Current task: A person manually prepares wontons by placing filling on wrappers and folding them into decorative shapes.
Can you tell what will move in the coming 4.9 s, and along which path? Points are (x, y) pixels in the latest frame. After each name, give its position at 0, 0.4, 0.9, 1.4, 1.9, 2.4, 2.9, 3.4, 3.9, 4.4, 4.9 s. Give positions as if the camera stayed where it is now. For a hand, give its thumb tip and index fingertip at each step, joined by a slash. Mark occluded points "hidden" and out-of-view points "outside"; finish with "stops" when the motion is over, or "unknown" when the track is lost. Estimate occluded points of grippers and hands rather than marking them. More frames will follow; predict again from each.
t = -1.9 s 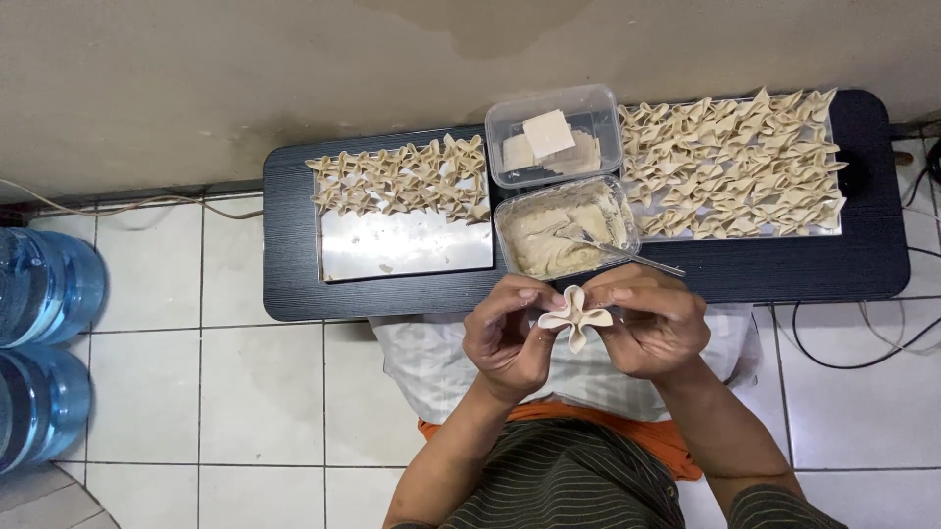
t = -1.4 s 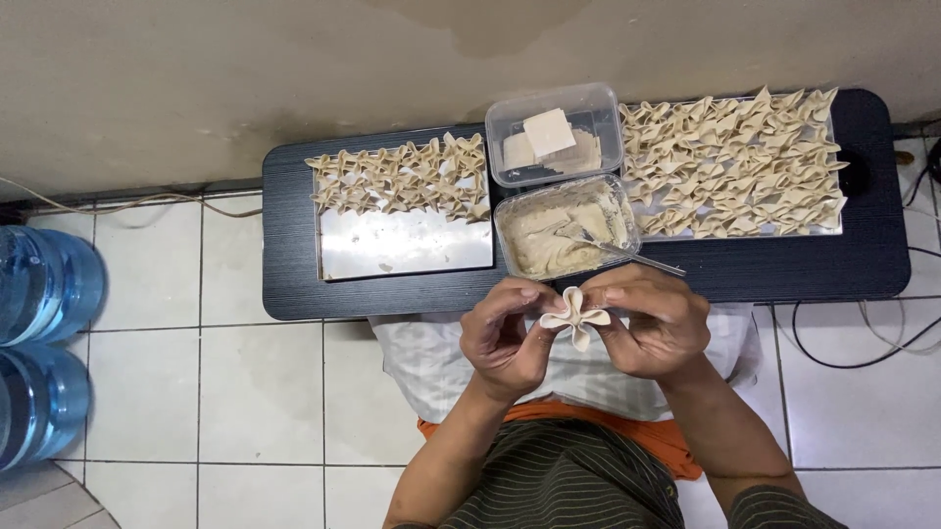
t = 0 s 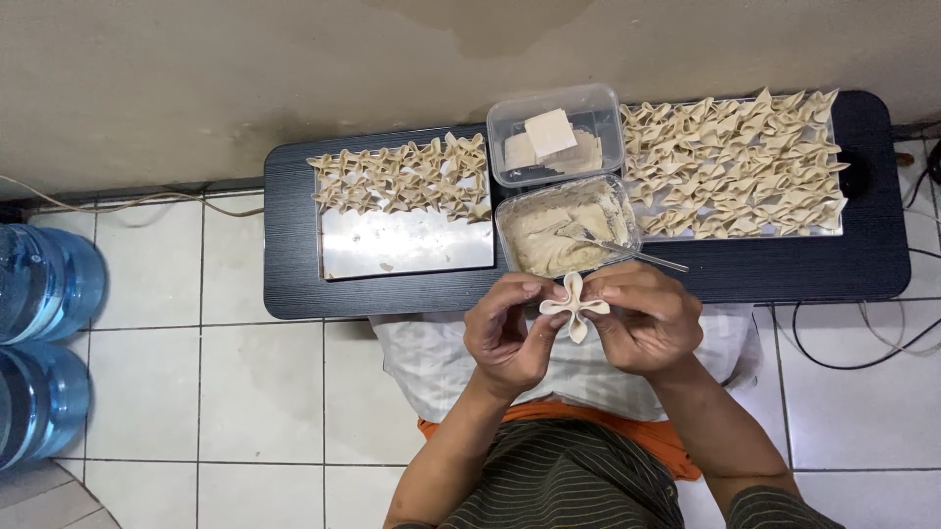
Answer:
flower-shaped folded wonton: (575, 306) (580, 299) (580, 299) (578, 307) (574, 314) (576, 313) (564, 301) (500, 244) (436, 207) (449, 213) (449, 213)
left hand: (565, 310)/(538, 292) (593, 331)/(547, 292) (592, 329)/(552, 293) (568, 305)/(555, 291) (564, 301)/(564, 307) (565, 302)/(564, 305) (554, 300)/(554, 296) (442, 258)/(448, 246) (397, 253)/(409, 245) (402, 252)/(415, 244) (454, 245)/(468, 238)
right hand: (584, 299)/(604, 296) (586, 295)/(603, 294) (586, 296)/(603, 299) (587, 299)/(607, 300) (581, 306)/(604, 302) (583, 305)/(605, 300) (581, 272)/(568, 268) (506, 235)/(504, 228) (433, 199)/(439, 202) (468, 189)/(470, 185) (572, 157)/(563, 123)

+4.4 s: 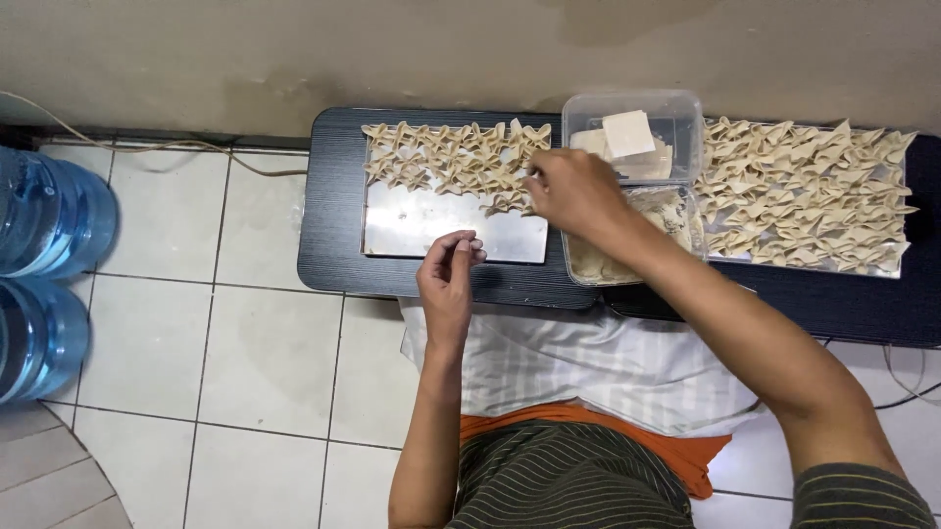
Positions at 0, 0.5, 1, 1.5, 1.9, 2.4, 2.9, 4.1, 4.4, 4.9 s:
square wonton wrapper: (628, 134) (631, 135) (625, 138) (639, 118) (637, 173) (597, 238) (581, 233) stops
metal fork: (729, 267) (729, 267) (729, 267) (729, 267) (729, 267) (729, 267) (737, 266) (746, 207) (762, 207) (769, 231)
left hand: (463, 241)/(475, 235) (520, 242)/(533, 236) (536, 248)/(548, 242) (545, 256)/(556, 246) (580, 229)/(598, 213) (585, 242)/(593, 228) (570, 237)/(578, 223) (574, 238)/(586, 227) stops
right hand: (534, 185)/(534, 181) (649, 167)/(644, 131) (642, 160)/(638, 137) (668, 111)/(659, 110) (664, 182)/(655, 178) (703, 281)/(706, 245) (675, 278)/(666, 265) (717, 193)/(691, 206) (738, 191)/(709, 203) (710, 224)/(699, 236)

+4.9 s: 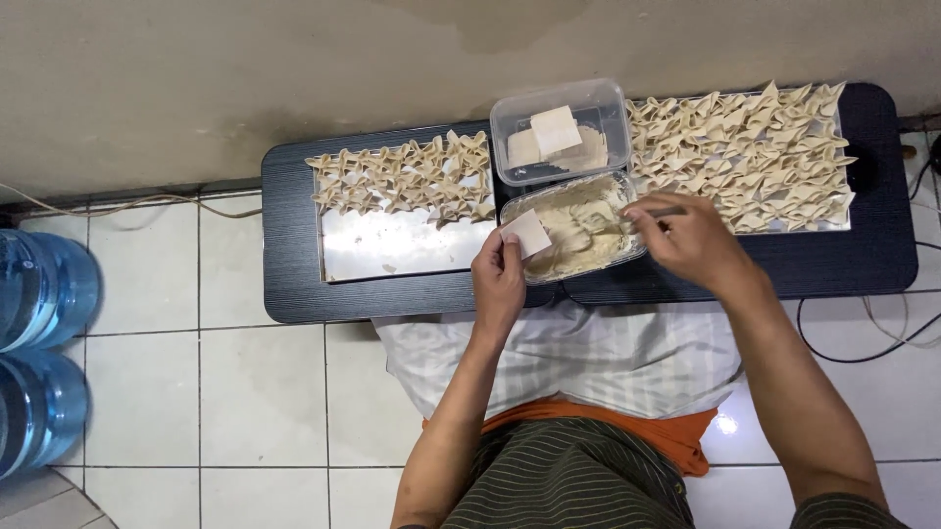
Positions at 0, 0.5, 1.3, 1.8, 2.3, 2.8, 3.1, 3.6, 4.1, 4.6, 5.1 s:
metal fork: (632, 216) (633, 205) (639, 201) (655, 191) (635, 218) (628, 219) (633, 212) (639, 208) (670, 206) (602, 258) (629, 217)
right hand: (634, 206)/(629, 218) (642, 189)/(624, 196) (654, 180)/(636, 187) (673, 173)/(649, 179) (641, 213)/(632, 216) (628, 211)/(612, 223) (640, 201)/(619, 213) (655, 190)/(632, 203) (679, 188)/(655, 201) (607, 262)/(597, 259) (627, 208)/(613, 224)

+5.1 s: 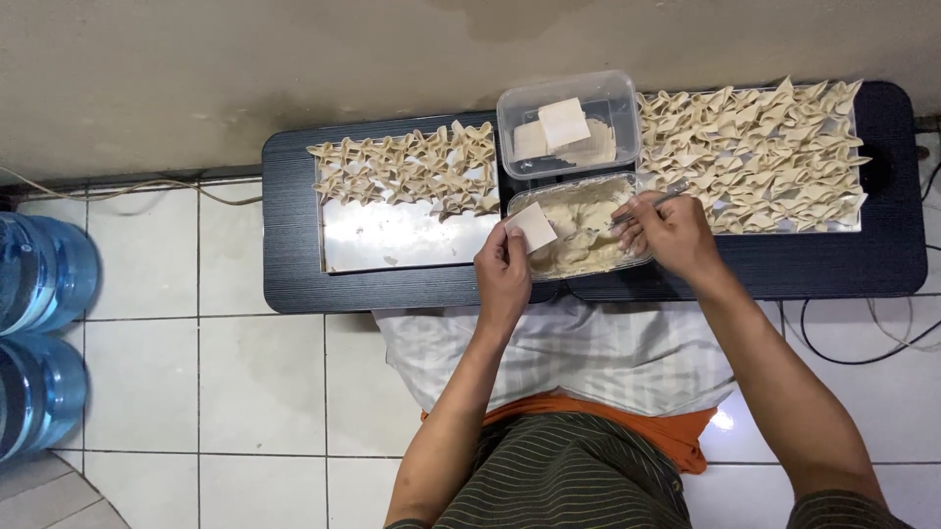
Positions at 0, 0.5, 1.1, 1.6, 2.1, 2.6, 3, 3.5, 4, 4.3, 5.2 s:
square wonton wrapper: (531, 228) (528, 226) (528, 228) (540, 235) (547, 248) (538, 236) (534, 237) (531, 238) (525, 234) (528, 230) (520, 225)
metal fork: (635, 213) (635, 210) (652, 208) (681, 189) (653, 202) (650, 234) (647, 249) (650, 249) (652, 251) (641, 256) (652, 250)
left hand: (512, 232)/(527, 218) (509, 231)/(524, 214) (511, 232)/(525, 218) (524, 235)/(541, 234) (520, 249)/(535, 233) (515, 247)/(530, 232) (515, 245)/(534, 236) (510, 250)/(525, 236) (501, 250)/(515, 235) (511, 246)/(530, 235) (512, 244)/(532, 240)
right hand: (632, 204)/(617, 220) (644, 193)/(623, 209) (680, 185)/(653, 198) (710, 169)/(681, 182) (668, 182)/(638, 198) (671, 226)/(641, 227) (660, 246)/(637, 242) (656, 243)/(635, 243) (657, 247)/(639, 242) stops

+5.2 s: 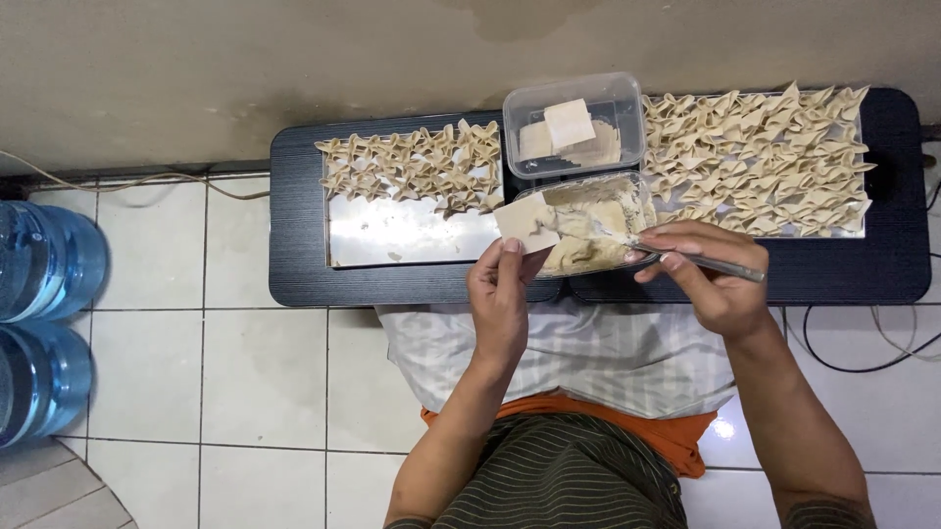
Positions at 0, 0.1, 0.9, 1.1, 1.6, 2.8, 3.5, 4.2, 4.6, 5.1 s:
square wonton wrapper: (526, 223) (529, 223) (525, 224) (519, 224) (526, 224) (530, 228) (538, 232) (528, 228) (530, 235) (547, 238)
metal fork: (659, 251) (655, 259) (639, 262) (644, 260) (639, 273) (636, 284) (651, 273) (661, 270) (651, 286) (636, 289)
left hand: (518, 242)/(539, 238) (517, 241)/(538, 238) (512, 242)/(531, 228) (508, 242)/(524, 219) (513, 240)/(527, 269) (514, 254)/(533, 246) (518, 249)/(538, 242) (514, 247)/(536, 234) (524, 259)/(546, 261) (527, 257)/(551, 262)
right hand: (663, 254)/(641, 248) (663, 257)/(640, 250) (651, 264)/(625, 254) (659, 263)/(636, 254) (658, 286)/(643, 272) (654, 297)/(629, 283) (665, 288)/(651, 269) (681, 268)/(654, 261) (665, 304)/(656, 285) (653, 308)/(640, 287)

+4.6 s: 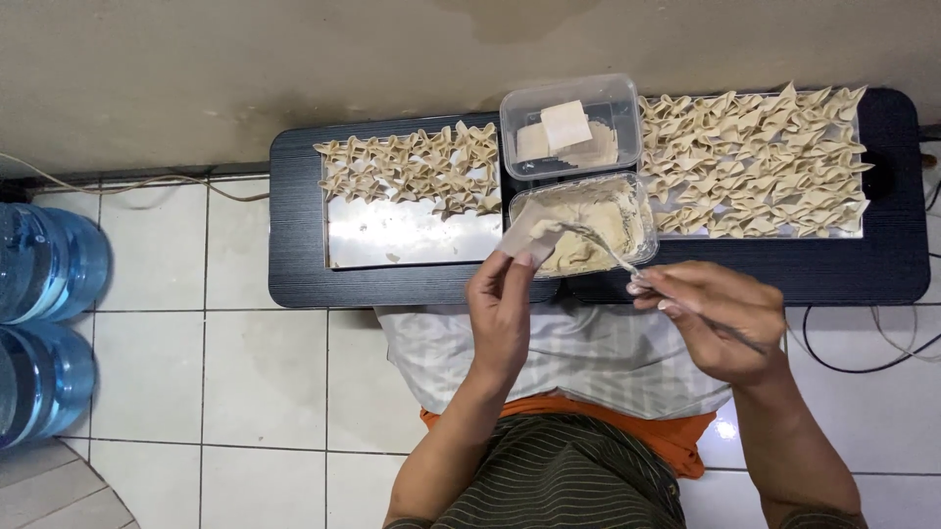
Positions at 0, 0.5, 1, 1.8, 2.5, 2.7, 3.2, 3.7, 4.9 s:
square wonton wrapper: (531, 234) (547, 237) (538, 237) (539, 233) (547, 241) (538, 241) (543, 236) (523, 236) (555, 244)
metal fork: (651, 285) (637, 289) (650, 284) (660, 297) (631, 289) (634, 287) (647, 282) (662, 292) (651, 290)
left hand: (524, 258)/(546, 260) (528, 256)/(551, 261) (521, 258)/(534, 267) (529, 259)/(549, 240) (531, 254)/(549, 261) (522, 254)/(535, 269) (527, 252)/(545, 267) (509, 254)/(536, 253) (540, 256)/(562, 239)
right hand: (666, 303)/(656, 284) (654, 307)/(641, 287) (671, 303)/(657, 275) (671, 313)/(659, 287) (646, 321)/(630, 304) (645, 320)/(632, 302) (665, 312)/(652, 282) (683, 314)/(672, 297) (667, 335)/(658, 302)

